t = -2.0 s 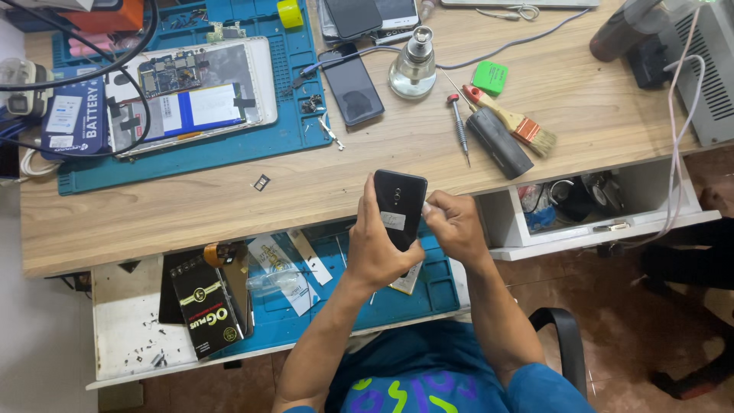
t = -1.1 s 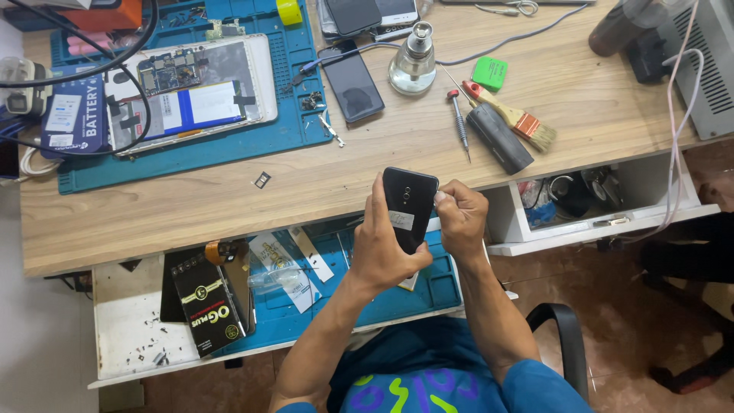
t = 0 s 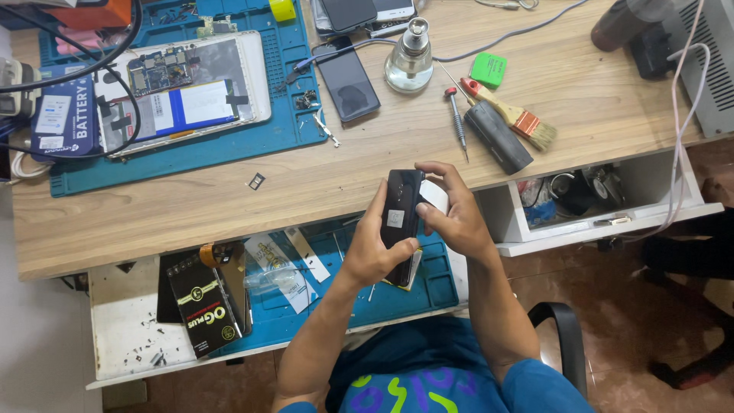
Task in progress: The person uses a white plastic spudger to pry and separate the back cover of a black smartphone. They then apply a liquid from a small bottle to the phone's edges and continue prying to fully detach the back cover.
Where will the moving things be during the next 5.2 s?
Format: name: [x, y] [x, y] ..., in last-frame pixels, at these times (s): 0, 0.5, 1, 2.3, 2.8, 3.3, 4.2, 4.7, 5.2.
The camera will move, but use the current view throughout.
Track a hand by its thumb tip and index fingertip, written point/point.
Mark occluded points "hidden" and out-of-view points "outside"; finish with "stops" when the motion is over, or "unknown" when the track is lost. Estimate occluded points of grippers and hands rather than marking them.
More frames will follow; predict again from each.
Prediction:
black smartphone: [401, 225] [403, 225] [390, 223] [386, 221] [383, 220] stops
flat white plastic spudger: [435, 197] [437, 197] [427, 209] [418, 206] [417, 206] [421, 240] [434, 241] [426, 227] [424, 225]
left hand: [420, 244]/[388, 180] [414, 243]/[387, 183] [418, 235]/[368, 169] [409, 229]/[361, 164] [405, 227]/[358, 164] [400, 224]/[358, 169] stops
right hand: [419, 204]/[418, 162] [418, 209]/[418, 165] [412, 215]/[410, 171] [415, 204]/[414, 208] [418, 203]/[417, 212] [415, 197]/[419, 196] [421, 197]/[414, 194] [429, 200]/[430, 208] [420, 205]/[416, 201]

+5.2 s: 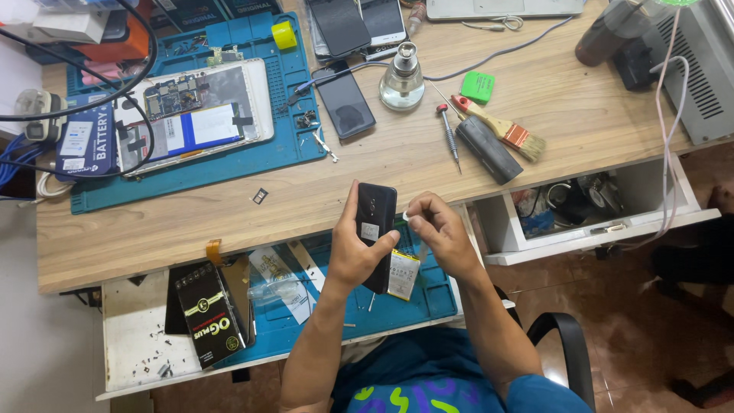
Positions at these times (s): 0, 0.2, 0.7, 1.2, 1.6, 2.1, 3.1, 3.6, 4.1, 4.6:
black smartphone: [375, 235] [375, 235] [375, 234] [377, 232] [379, 232] [407, 243] [379, 231] [381, 228] [383, 230] [388, 233]
flat white plastic spudger: [417, 235] [413, 227] [421, 236] [420, 245] [423, 244] [424, 217] [422, 241] [424, 241] [418, 209] [419, 213]
left hand: [398, 236]/[358, 183] [398, 236]/[357, 182] [397, 235]/[354, 182] [399, 234]/[349, 179] [400, 236]/[353, 179] [427, 262]/[402, 199] [404, 236]/[356, 180] [397, 239]/[361, 181] [398, 244]/[368, 185] [398, 248]/[377, 189]
right hand: [413, 216]/[410, 213] [409, 215]/[414, 193] [404, 213]/[407, 206] [406, 209]/[408, 213] [410, 206]/[411, 210] [422, 194]/[424, 201] [413, 207]/[413, 212] [414, 204]/[414, 211] [414, 205]/[415, 211] [418, 207]/[422, 216]

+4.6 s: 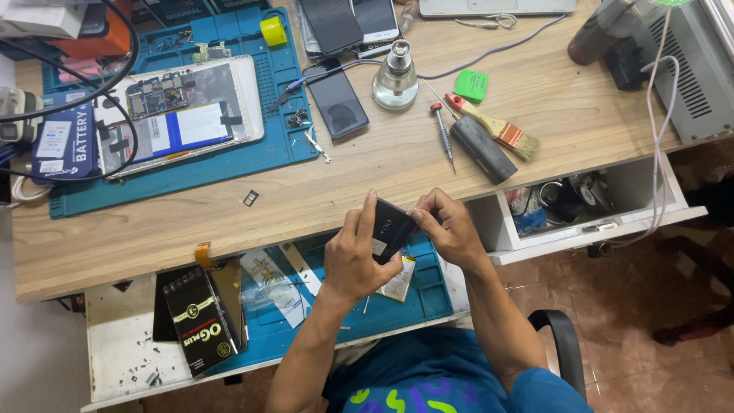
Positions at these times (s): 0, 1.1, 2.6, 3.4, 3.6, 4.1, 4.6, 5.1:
black smartphone: [384, 236] [368, 235] [388, 254] [362, 246] stops
flat white plastic spudger: [415, 216] [420, 256] [416, 253] [418, 259] [416, 263] [415, 266] stops
left hand: [395, 252]/[373, 192] [383, 257]/[366, 199] [401, 274]/[388, 223] [391, 256]/[362, 194] [388, 252]/[358, 195] [388, 252]/[357, 197] [388, 249]/[351, 196] [388, 248]/[348, 195]
right hand: [414, 209]/[419, 219] [400, 223]/[403, 235] [401, 221]/[406, 240] [408, 229]/[403, 239] [403, 233]/[399, 248] [397, 238]/[400, 254] [396, 238]/[397, 255] [396, 233]/[391, 251]

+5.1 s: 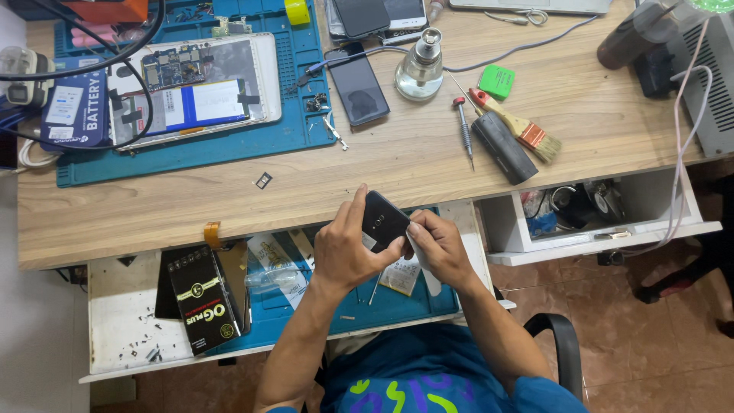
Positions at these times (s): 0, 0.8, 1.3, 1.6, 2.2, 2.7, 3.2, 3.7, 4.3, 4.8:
black smartphone: [375, 232] [372, 243] [372, 244] [359, 232] [371, 236] [381, 241] [385, 245] [386, 238] [382, 237] [379, 235]
flat white plastic spudger: [425, 263] [406, 258] [404, 251] [428, 212] [466, 236] [474, 250] [475, 240] [478, 227] [464, 210] [469, 262]
left hand: [403, 239]/[366, 183] [386, 268]/[380, 211] [384, 265]/[377, 209] [382, 250]/[357, 191] [392, 258]/[371, 194] [396, 263]/[384, 203] [399, 266]/[390, 207] [399, 260]/[374, 210] [402, 256]/[384, 196] [399, 251]/[378, 193]
right hand: [412, 225]/[405, 243] [403, 246]/[410, 264] [400, 240]/[407, 258] [447, 247]/[445, 237] [407, 230]/[413, 245] [408, 228]/[417, 249] [410, 232]/[417, 251] [413, 224]/[418, 243] [421, 234]/[424, 246] [415, 224]/[414, 242]

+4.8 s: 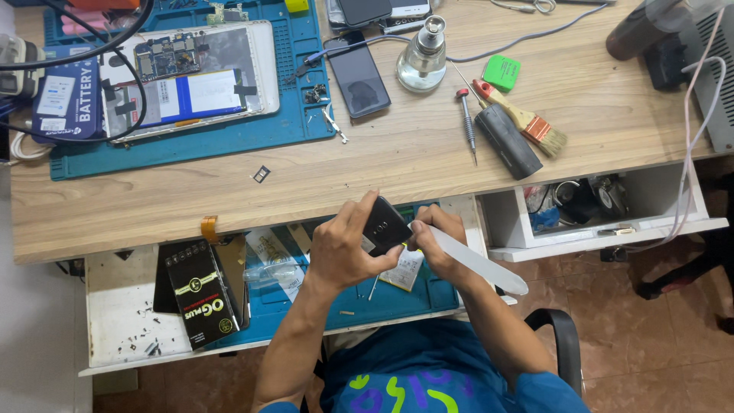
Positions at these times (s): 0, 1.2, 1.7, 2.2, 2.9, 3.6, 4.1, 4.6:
black smartphone: [378, 232] [357, 220] [336, 207] [344, 211] [335, 213] [340, 213] [338, 209] [373, 204]
flat white plastic spudger: [470, 259] [436, 284] [413, 295] [415, 293] [434, 301] [425, 290] [408, 280] [470, 187]
left hand: [399, 247]/[377, 189] [358, 195]/[338, 170] [352, 199]/[309, 180] [347, 208]/[312, 175] [331, 207]/[311, 179] [333, 206]/[319, 184] [333, 199]/[319, 184] [369, 231]/[298, 183]
right hand: [415, 220]/[414, 239] [389, 248]/[389, 258] [383, 245]/[387, 250] [392, 248]/[392, 252] [411, 241]/[397, 226] [397, 243]/[371, 219] [388, 241]/[375, 204] [435, 209]/[410, 191]

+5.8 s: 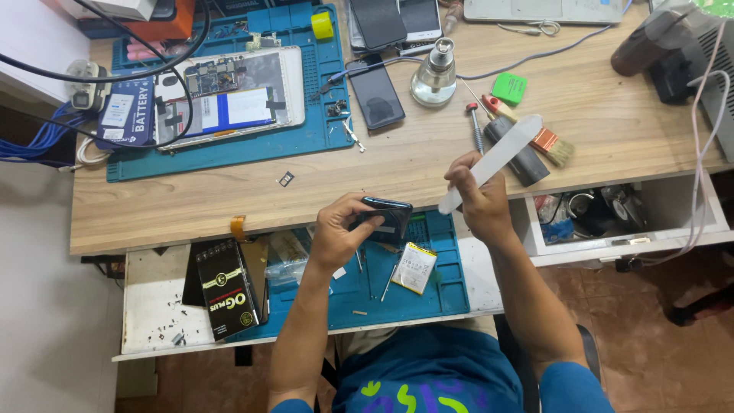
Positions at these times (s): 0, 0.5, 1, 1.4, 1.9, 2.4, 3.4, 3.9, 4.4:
flat white plastic spudger: [491, 163] [475, 174] [465, 194] [464, 204] [462, 213] [458, 217] [467, 189] [456, 190] [415, 209]
right hand: [459, 163]/[448, 175] [412, 185]/[416, 177] [412, 198]/[408, 196] [411, 200]/[408, 197] [408, 208]/[407, 205] [413, 208]/[409, 206] [454, 196]/[425, 181] [465, 192]/[443, 150] [420, 217]/[428, 215]

